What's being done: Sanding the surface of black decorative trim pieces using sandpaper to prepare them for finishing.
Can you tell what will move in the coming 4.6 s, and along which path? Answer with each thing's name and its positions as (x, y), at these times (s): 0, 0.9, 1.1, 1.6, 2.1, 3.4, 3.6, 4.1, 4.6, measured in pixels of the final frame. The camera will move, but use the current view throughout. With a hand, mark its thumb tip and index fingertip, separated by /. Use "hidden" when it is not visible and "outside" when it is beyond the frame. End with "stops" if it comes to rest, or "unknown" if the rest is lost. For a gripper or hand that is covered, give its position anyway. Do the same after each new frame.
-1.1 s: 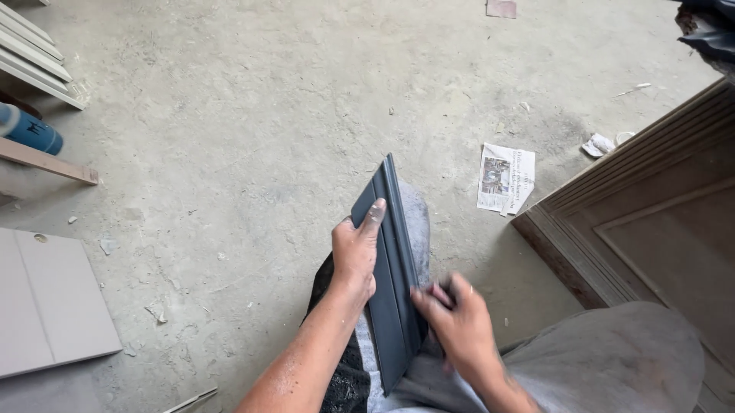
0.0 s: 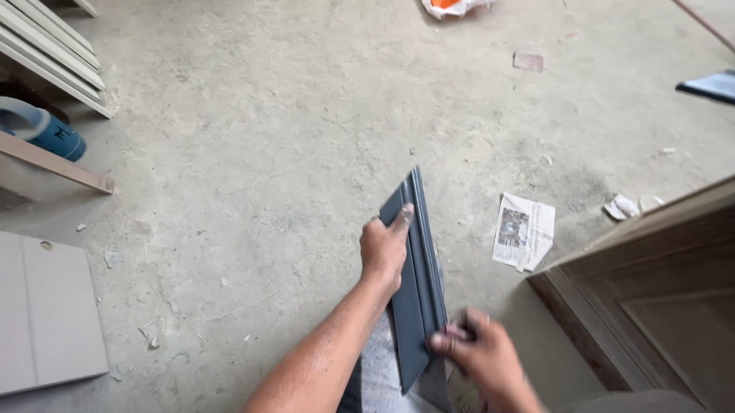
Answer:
black trim piece: (416, 279) (438, 287) (437, 285) (437, 286) (440, 284) (450, 284) (460, 287) (455, 289) (449, 289)
folded reddish sandpaper: (457, 333) (460, 194) (465, 210) (474, 235) (470, 234) (488, 258) (489, 173) (496, 340) (493, 346)
left hand: (410, 206)/(402, 236) (431, 217)/(421, 245) (428, 217)/(423, 250) (427, 216)/(416, 252) (428, 217)/(419, 253) (449, 219)/(436, 252) (459, 226)/(443, 257) (455, 217)/(432, 251) (441, 211)/(422, 249)
right hand: (429, 333)/(454, 337) (444, 190)/(456, 198) (447, 202)/(456, 218) (447, 225)/(461, 230) (444, 227)/(466, 234) (465, 253)/(467, 256) (469, 167)/(468, 177) (467, 339)/(478, 346) (465, 344)/(477, 347)

